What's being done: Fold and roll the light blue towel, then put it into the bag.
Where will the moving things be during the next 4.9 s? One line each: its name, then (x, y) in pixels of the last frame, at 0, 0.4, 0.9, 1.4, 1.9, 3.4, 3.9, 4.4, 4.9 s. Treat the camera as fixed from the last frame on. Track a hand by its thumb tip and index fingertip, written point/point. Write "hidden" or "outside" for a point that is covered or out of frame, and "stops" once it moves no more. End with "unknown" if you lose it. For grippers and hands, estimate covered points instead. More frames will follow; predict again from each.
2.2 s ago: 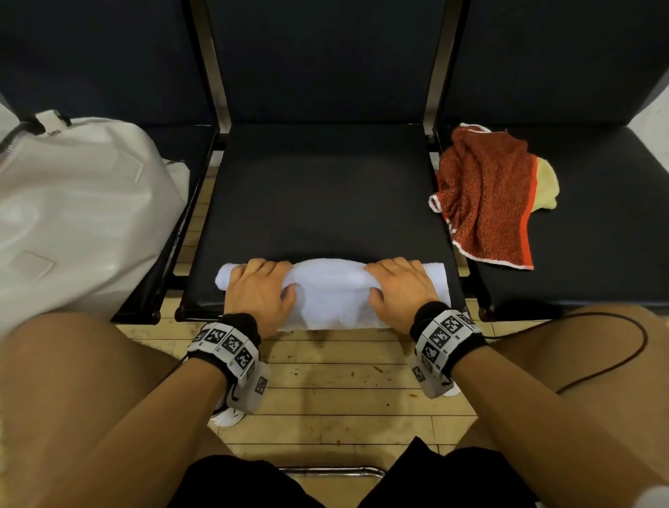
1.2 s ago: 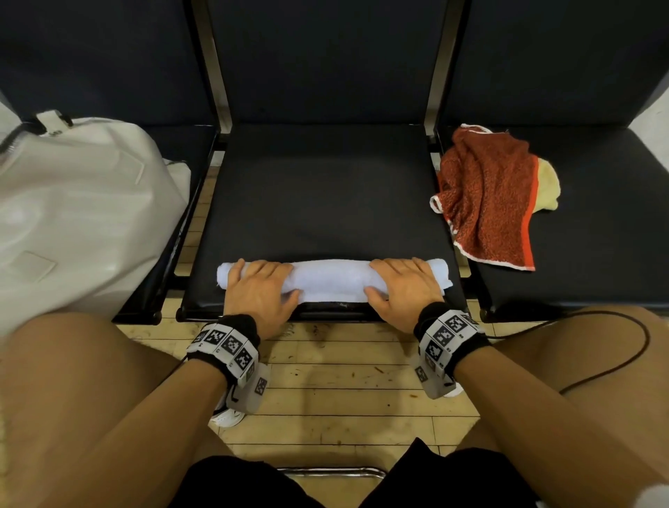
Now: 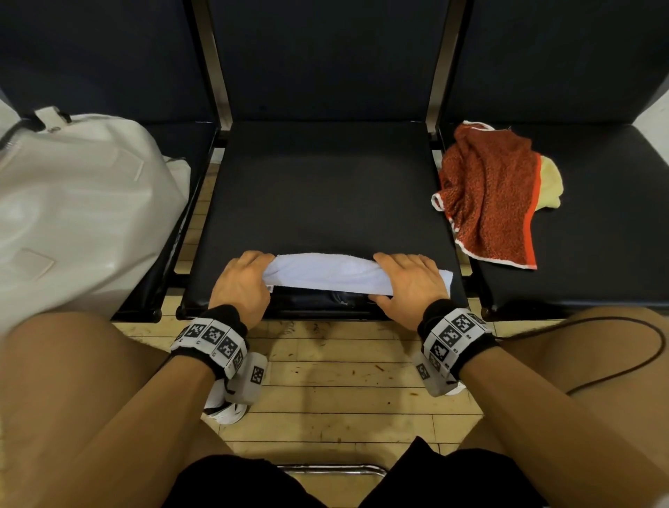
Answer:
light blue towel: (329, 272) (330, 268) (332, 273) (317, 277) (256, 201) outside outside outside hidden
left hand: (257, 283)/(269, 258) (269, 292)/(276, 246) (308, 284)/(288, 253) (272, 283)/(263, 279) (223, 219)/(205, 215) outside (24, 228)/(10, 220) outside outside
right hand: (373, 292)/(377, 253) (369, 293)/(372, 251) (372, 288)/(371, 256) (379, 283)/(369, 265) (354, 207)/(326, 178) outside (58, 164)/(71, 155) (6, 153)/(17, 167) outside/(10, 136)

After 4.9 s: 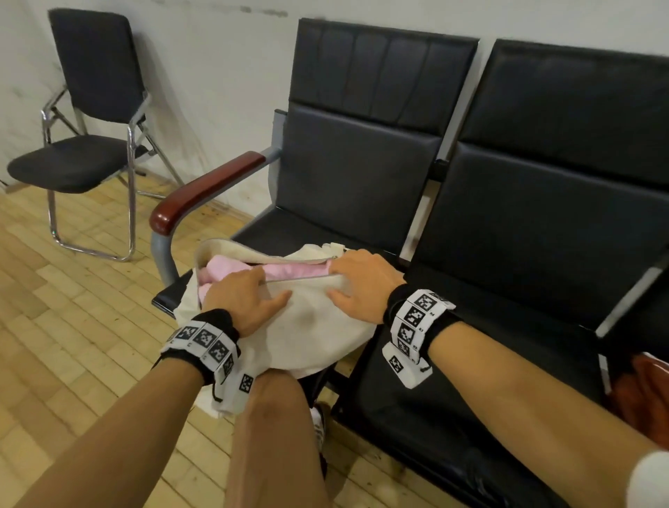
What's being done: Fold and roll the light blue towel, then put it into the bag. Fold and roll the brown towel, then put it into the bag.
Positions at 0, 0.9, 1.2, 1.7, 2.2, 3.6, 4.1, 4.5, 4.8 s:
reddish-brown towel: (642, 396) (642, 396) (642, 396) (610, 426) (604, 385) (437, 331) (442, 317) (458, 295) (443, 276)
left hand: (289, 291)/(264, 292) (541, 311)/(530, 280) (591, 368)/(579, 333) (604, 413)/(597, 381) outside/(658, 354) (559, 255)/(581, 250) (616, 262)/(620, 244) (655, 171)/(622, 198) (508, 134)/(494, 162)
right hand: (330, 289)/(333, 277) (559, 335)/(565, 301) (642, 426)/(649, 404) outside outside (589, 255)/(607, 247) (614, 254)/(620, 253) (570, 283)/(578, 279) (611, 286)/(641, 312)

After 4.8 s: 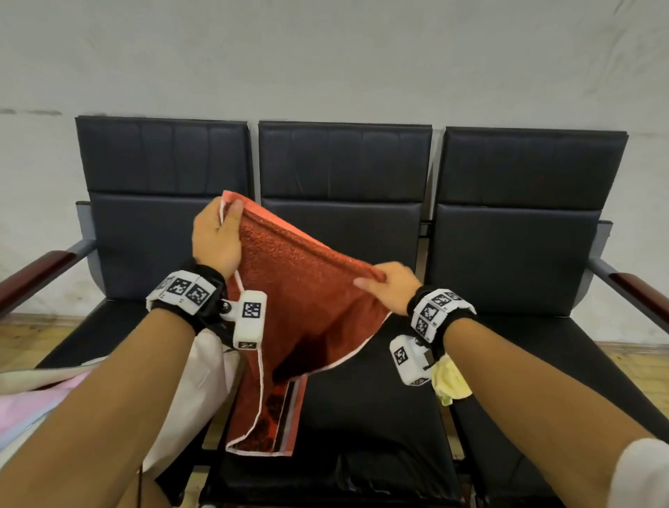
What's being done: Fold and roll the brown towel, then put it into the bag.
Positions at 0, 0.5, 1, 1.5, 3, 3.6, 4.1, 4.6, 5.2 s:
reddish-brown towel: (295, 309) (318, 334) (313, 256) (342, 283) (344, 388) (348, 396) (349, 394) (351, 405) (351, 399)
left hand: (236, 201)/(240, 220) (256, 262)/(254, 274) (237, 151)/(246, 156) (265, 255)/(269, 262) (299, 472)/(301, 459) (295, 461)/(296, 449) (295, 467)/(301, 458) (298, 466)/(301, 453) (295, 466)/(301, 452)
right hand: (354, 282)/(374, 293) (398, 261)/(409, 272) (402, 162)/(391, 173) (409, 259)/(418, 268) (390, 479)/(385, 464) (402, 472)/(386, 464) (394, 472)/(381, 460) (403, 478)/(392, 474) (406, 479)/(388, 462)

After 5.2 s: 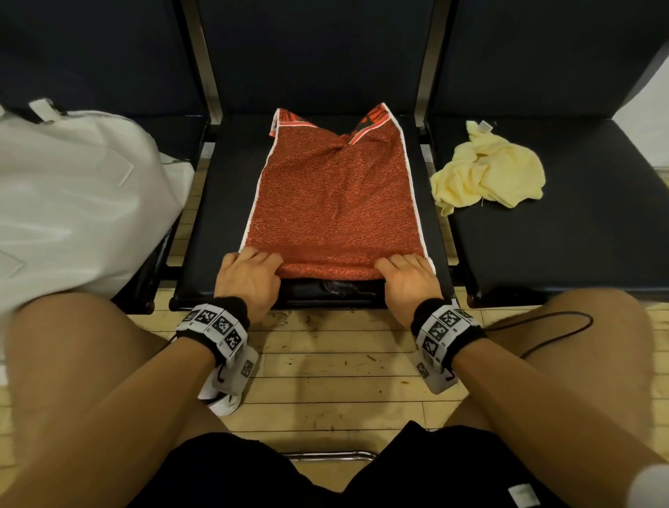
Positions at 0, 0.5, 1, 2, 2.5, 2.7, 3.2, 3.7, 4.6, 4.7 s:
reddish-brown towel: (333, 203) (332, 210) (332, 210) (329, 225) (328, 222) (327, 219) (324, 229) (324, 239) (320, 255) (320, 256)
left hand: (272, 275)/(278, 263) (277, 275)/(279, 267) (280, 279)/(284, 262) (279, 281)/(280, 264) (298, 295)/(287, 273) (282, 278)/(283, 264) (278, 277)/(283, 267) (278, 276)/(277, 259) (288, 276)/(285, 262) (288, 278)/(285, 261)
right hand: (395, 282)/(376, 269) (393, 281)/(381, 276) (388, 276)/(376, 265) (385, 282)/(376, 269) (382, 296)/(374, 278) (387, 279)/(374, 267) (375, 283)/(377, 276) (382, 276)/(373, 261) stops

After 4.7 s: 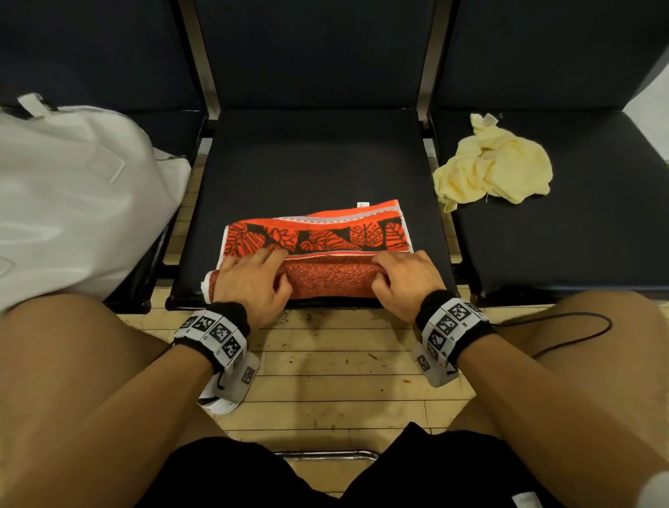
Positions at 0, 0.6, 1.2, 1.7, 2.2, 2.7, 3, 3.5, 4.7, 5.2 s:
reddish-brown towel: (319, 255) (319, 253) (322, 269) (324, 272) (327, 281) (324, 277) (320, 280) (259, 196) outside outside
left hand: (286, 278)/(283, 259) (290, 284)/(287, 267) (292, 269)/(286, 272) (293, 283)/(289, 257) (294, 272)/(290, 264) (298, 298)/(288, 256) (289, 298)/(277, 271) (232, 223)/(198, 180) outside outside
right hand: (377, 274)/(376, 269) (372, 278)/(365, 260) (370, 282)/(368, 273) (372, 270)/(370, 263) (365, 279)/(363, 269) (361, 291)/(365, 256) (362, 288)/(361, 261) (303, 195)/(312, 168) outside (10, 173)/(38, 170)

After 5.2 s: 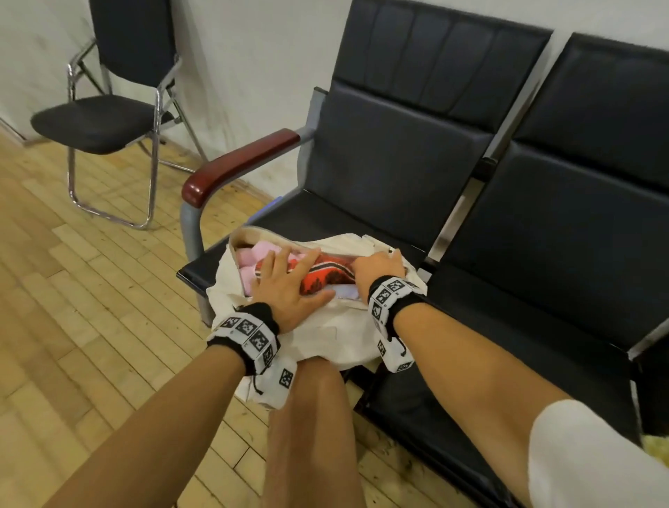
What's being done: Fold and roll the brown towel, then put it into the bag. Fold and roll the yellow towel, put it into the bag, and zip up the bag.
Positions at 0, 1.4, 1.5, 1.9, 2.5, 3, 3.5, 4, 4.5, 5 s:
yellow towel: (656, 448) (656, 448) (656, 448) (656, 448) outside (631, 421) (513, 339) (484, 360) (503, 360) (508, 324)
left hand: (331, 290)/(313, 249) (591, 310)/(572, 267) (603, 328)/(587, 283) (617, 368)/(598, 327) (609, 401)/(594, 368) (626, 404)/(609, 363) (583, 307)/(579, 311) (621, 288)/(617, 307) (631, 360)/(628, 326) (518, 269)/(523, 276)
right hand: (346, 278)/(356, 280) (627, 339)/(633, 313) (646, 358)/(649, 335) outside outside/(668, 468) outside outside (591, 341)/(628, 296) (660, 314)/(667, 320) outside

